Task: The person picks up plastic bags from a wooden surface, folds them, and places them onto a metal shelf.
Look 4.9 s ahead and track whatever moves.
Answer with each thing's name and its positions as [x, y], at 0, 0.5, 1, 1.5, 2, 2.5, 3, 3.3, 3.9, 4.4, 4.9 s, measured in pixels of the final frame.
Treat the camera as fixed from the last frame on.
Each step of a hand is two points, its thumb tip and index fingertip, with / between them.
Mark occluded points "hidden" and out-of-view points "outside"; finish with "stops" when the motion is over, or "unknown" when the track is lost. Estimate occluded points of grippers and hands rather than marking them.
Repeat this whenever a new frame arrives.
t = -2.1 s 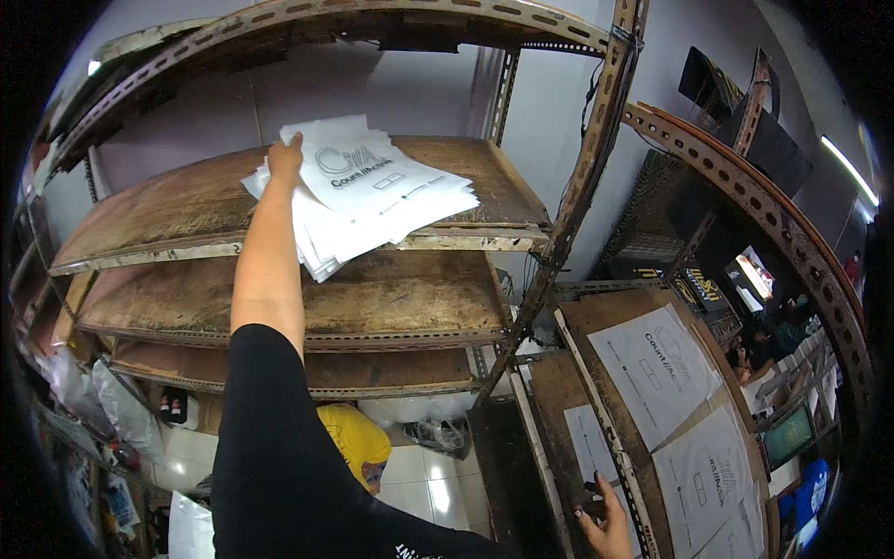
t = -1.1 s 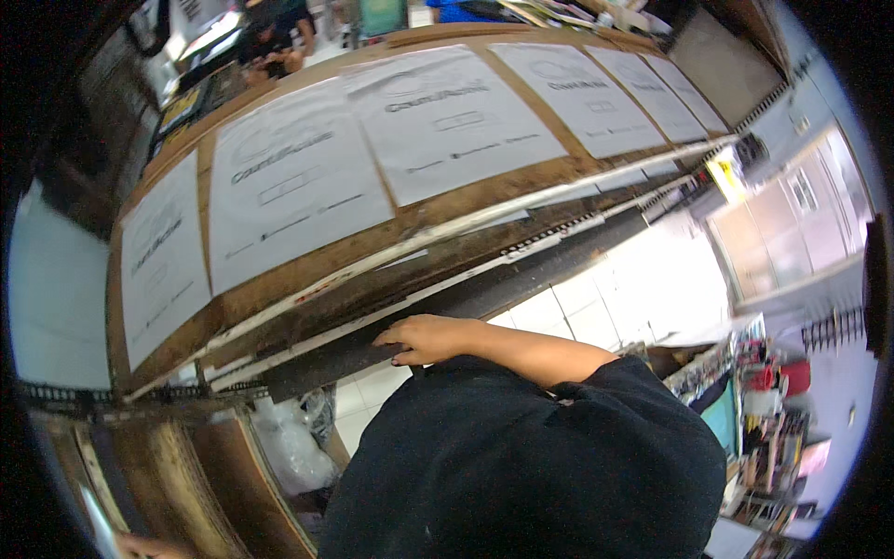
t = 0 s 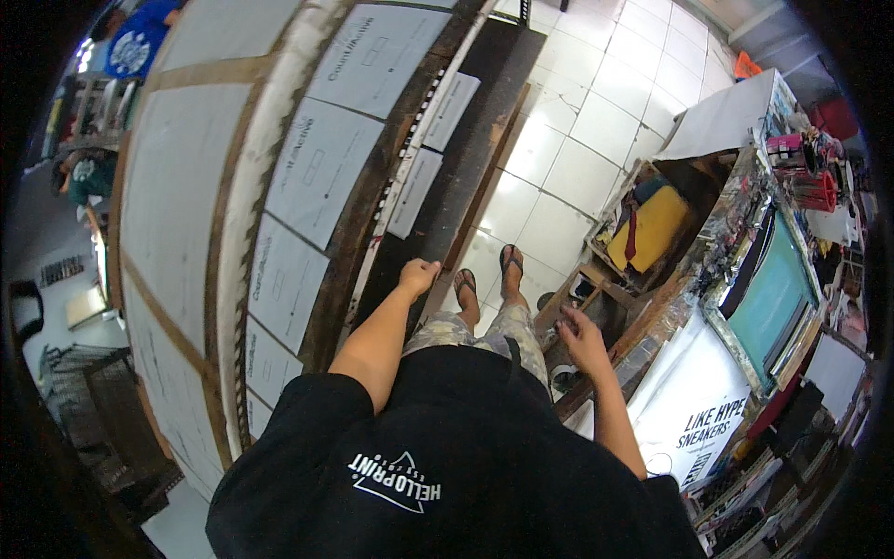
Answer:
stack of white printed plastic bags: [413, 193] [413, 193] [405, 187] [414, 182] [434, 224] [504, 270] [455, 132] [119, 325] [160, 294] [159, 314] [161, 315]
left hand: [438, 261]/[430, 267] [402, 221]/[383, 244] [397, 219]/[390, 233] [395, 207]/[390, 221] [420, 258]/[416, 255] [492, 349]/[494, 330] [354, 552]/[355, 497] [182, 444]/[185, 416] [184, 376]/[180, 372] [177, 385]/[163, 392] [208, 336]/[197, 334]
right hand: [559, 325]/[563, 309] [534, 370]/[539, 357] [533, 368]/[538, 356] [531, 370]/[535, 357] [554, 300]/[542, 295] [568, 256]/[553, 246] unknown

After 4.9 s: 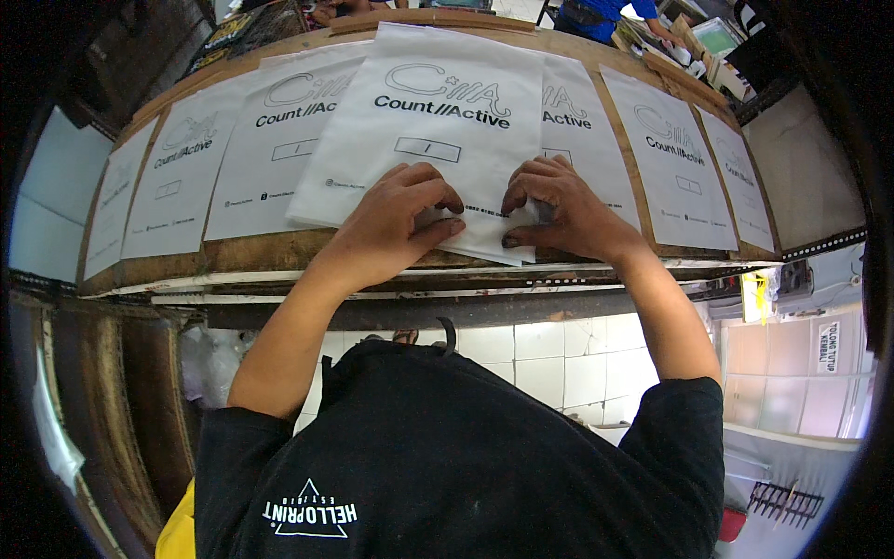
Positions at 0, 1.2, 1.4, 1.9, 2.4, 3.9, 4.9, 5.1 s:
left hand: [457, 227]/[448, 209] [449, 195]/[440, 181] [442, 180]/[428, 184] [435, 179]/[417, 172] [447, 181]/[429, 188] [442, 175]/[426, 184] stops
right hand: [511, 244]/[515, 213] [487, 160]/[501, 154] [514, 191]/[526, 166] [509, 224]/[517, 204] [510, 192]/[514, 185] [518, 191]/[529, 167] [515, 187]/[524, 168] [521, 238]/[523, 212]

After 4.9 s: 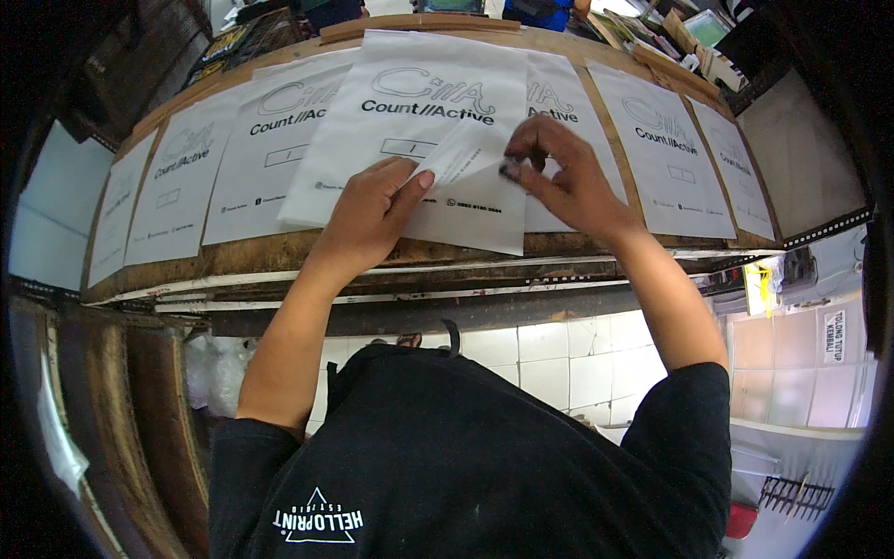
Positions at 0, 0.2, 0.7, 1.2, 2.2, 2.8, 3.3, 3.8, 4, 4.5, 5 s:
stack of white printed plastic bags: [415, 140] [416, 141] [413, 140] [413, 142] [418, 140] [430, 133] [426, 121] [432, 118] [387, 165] [205, 396] [162, 366]
left hand: [429, 175]/[410, 188] [429, 176]/[408, 190] [431, 181]/[417, 187] [432, 180]/[417, 184] [443, 185]/[428, 185] [471, 183]/[462, 186] [474, 182]/[461, 172] [468, 214]/[461, 181] [419, 384]/[359, 270] [151, 403]/[160, 354] [160, 392]/[198, 353]
right hand: [499, 182]/[507, 163] [509, 233]/[510, 207] [505, 208]/[514, 202] [501, 171]/[511, 158] [491, 165]/[500, 165] [539, 194]/[544, 185] [573, 107]/[564, 99] [518, 69]/[503, 46] [458, 74]/[424, 13] [155, 390]/[95, 398] [120, 375]/[95, 376]

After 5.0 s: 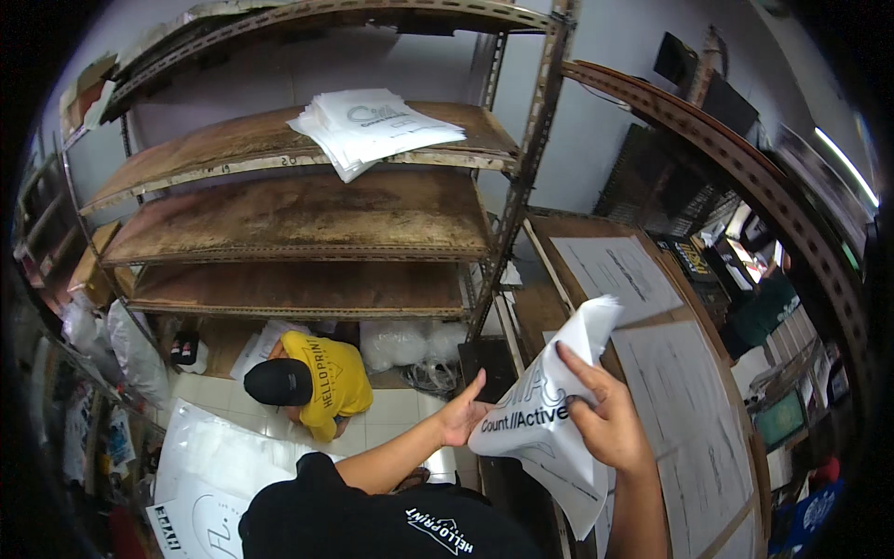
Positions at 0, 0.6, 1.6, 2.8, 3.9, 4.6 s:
stack of white printed plastic bags: [548, 419] [470, 282] [396, 137] hidden hidden hidden
left hand: [478, 370]/[519, 416] [418, 239]/[434, 243] [351, 105]/[320, 100] unknown
right hand: [578, 408]/[564, 351] [538, 293]/[534, 254] [532, 357]/[545, 328] [540, 535]/[565, 518] outside outside

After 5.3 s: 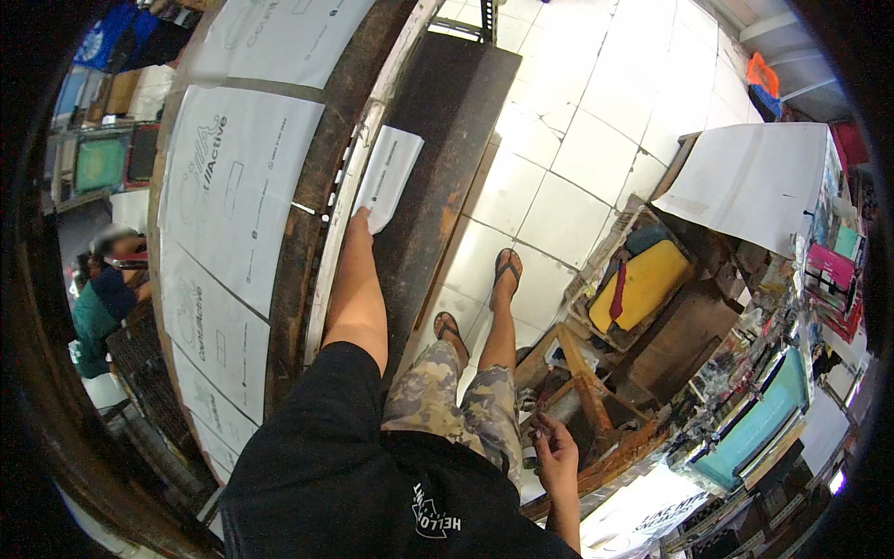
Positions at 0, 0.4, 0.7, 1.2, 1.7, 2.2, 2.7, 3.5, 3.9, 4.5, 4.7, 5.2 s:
stack of white printed plastic bags: [387, 177] [377, 173] [386, 251] outside [479, 550] outside [135, 550] hidden outside outside outside hidden
left hand: [362, 201]/[354, 210] [349, 209]/[345, 210] [395, 281]/[386, 270] [431, 543]/[425, 525] outside outside outside/[157, 539] [169, 533]/[152, 518] outside outside/[176, 544] stops
right hand: [537, 434]/[540, 419] [550, 430]/[553, 413] [574, 369]/[558, 353] [572, 347]/[512, 347] [657, 369]/[621, 327] unknown

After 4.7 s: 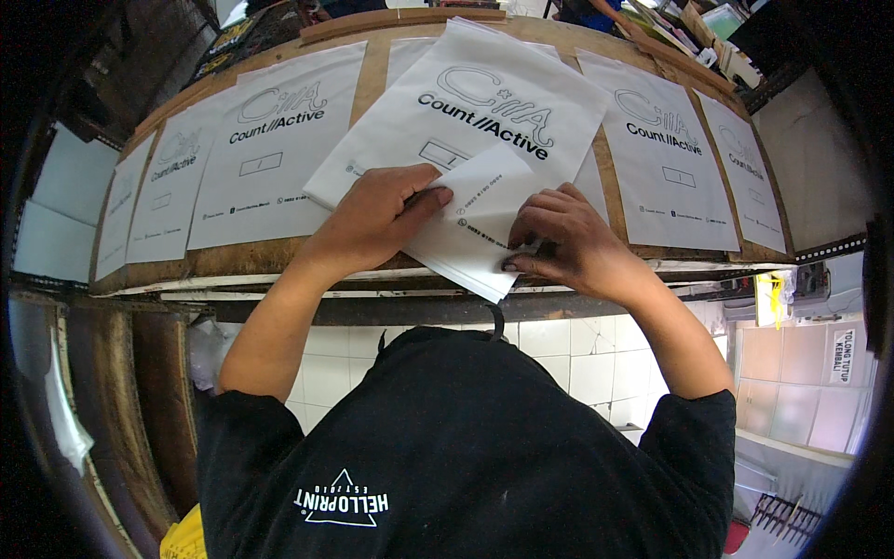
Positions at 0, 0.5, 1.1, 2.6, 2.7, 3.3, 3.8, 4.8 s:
left hand: [451, 191]/[432, 197] [458, 194]/[437, 198] [463, 201]/[447, 196] [452, 188]/[428, 199] [452, 189]/[429, 199] [453, 185]/[433, 192] [453, 186]/[432, 195] [465, 257]/[449, 223]
right hand: [516, 268]/[526, 243] [521, 217]/[534, 204] [515, 215]/[523, 207] [508, 256]/[512, 241] [509, 252]/[513, 237] [506, 279]/[520, 251] [512, 260]/[515, 246] [569, 71]/[584, 36]

